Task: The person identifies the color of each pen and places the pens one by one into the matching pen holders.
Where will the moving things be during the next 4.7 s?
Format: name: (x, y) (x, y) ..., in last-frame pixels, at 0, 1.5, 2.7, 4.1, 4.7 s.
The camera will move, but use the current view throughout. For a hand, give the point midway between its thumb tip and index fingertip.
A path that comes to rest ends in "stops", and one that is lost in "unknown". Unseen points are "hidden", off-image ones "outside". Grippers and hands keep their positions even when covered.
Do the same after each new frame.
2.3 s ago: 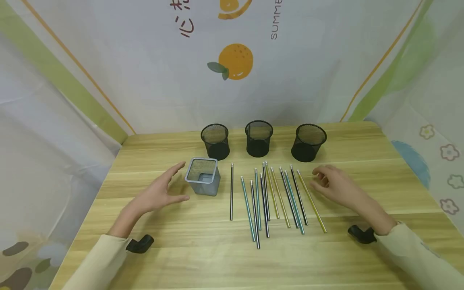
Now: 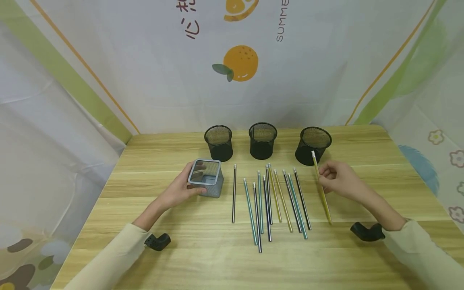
yellow pencil: (321, 188) (333, 160) (347, 140) (357, 123) (353, 129)
right hand: (317, 179) (332, 158) (349, 138) (358, 121) (354, 127)

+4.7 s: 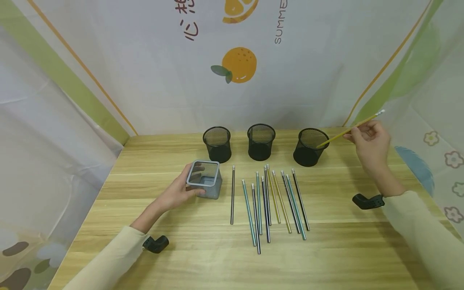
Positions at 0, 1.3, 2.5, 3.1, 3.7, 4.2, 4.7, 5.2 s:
yellow pencil: (350, 130) (324, 143) stops
right hand: (352, 128) (335, 148) (318, 162) (309, 169) (303, 177) (298, 181) (295, 184) (296, 186)

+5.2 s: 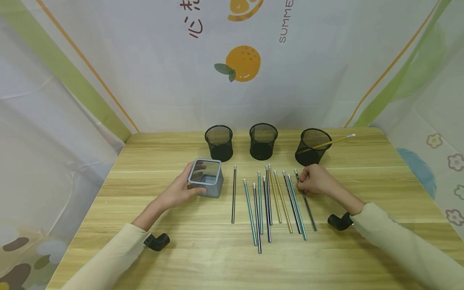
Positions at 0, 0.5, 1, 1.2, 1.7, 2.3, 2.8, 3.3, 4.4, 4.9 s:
black pencil: (306, 200) (308, 201) (314, 201) (314, 201) (314, 198) (312, 191) (310, 185) (308, 179) (311, 151) (312, 143)
right hand: (298, 186) (299, 186) (303, 186) (304, 186) (305, 183) (305, 176) (306, 170) (306, 165) (315, 146) (317, 139)

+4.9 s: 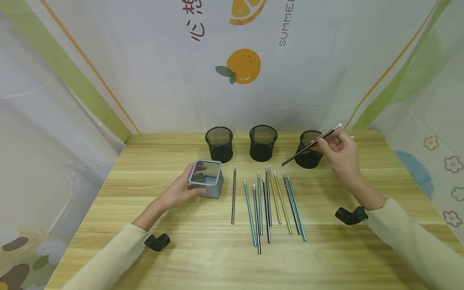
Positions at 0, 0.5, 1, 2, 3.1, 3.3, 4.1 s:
black pencil: (311, 144) (310, 131) (300, 123) (272, 140) stops
right hand: (316, 140) (315, 125) (303, 119) (286, 137) (287, 166) (288, 170) (290, 180)

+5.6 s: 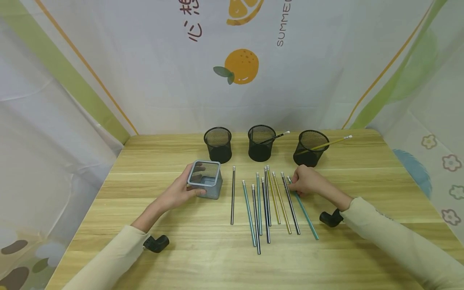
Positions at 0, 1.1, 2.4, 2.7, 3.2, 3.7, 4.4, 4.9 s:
teal pencil: (303, 208) (306, 207) (303, 192) (301, 188) (299, 182) (296, 176) (295, 167) (295, 159)
right hand: (291, 188) (293, 188) (297, 169) (296, 166) (296, 160) (297, 156) (300, 149) (302, 145)

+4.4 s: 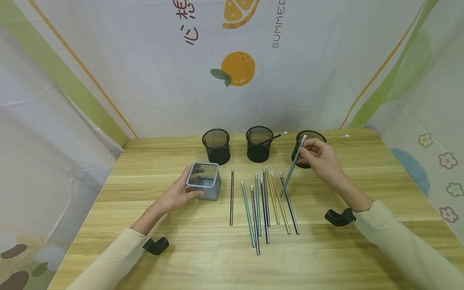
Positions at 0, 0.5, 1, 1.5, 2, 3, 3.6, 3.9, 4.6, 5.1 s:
teal pencil: (292, 167) (292, 159) (279, 157) (268, 149) (261, 143) (245, 126) (232, 128) (229, 134) (219, 146) (219, 146)
right hand: (298, 150) (299, 145) (287, 145) (275, 140) (267, 134) (250, 117) (236, 119) (232, 123) (236, 148) (247, 157)

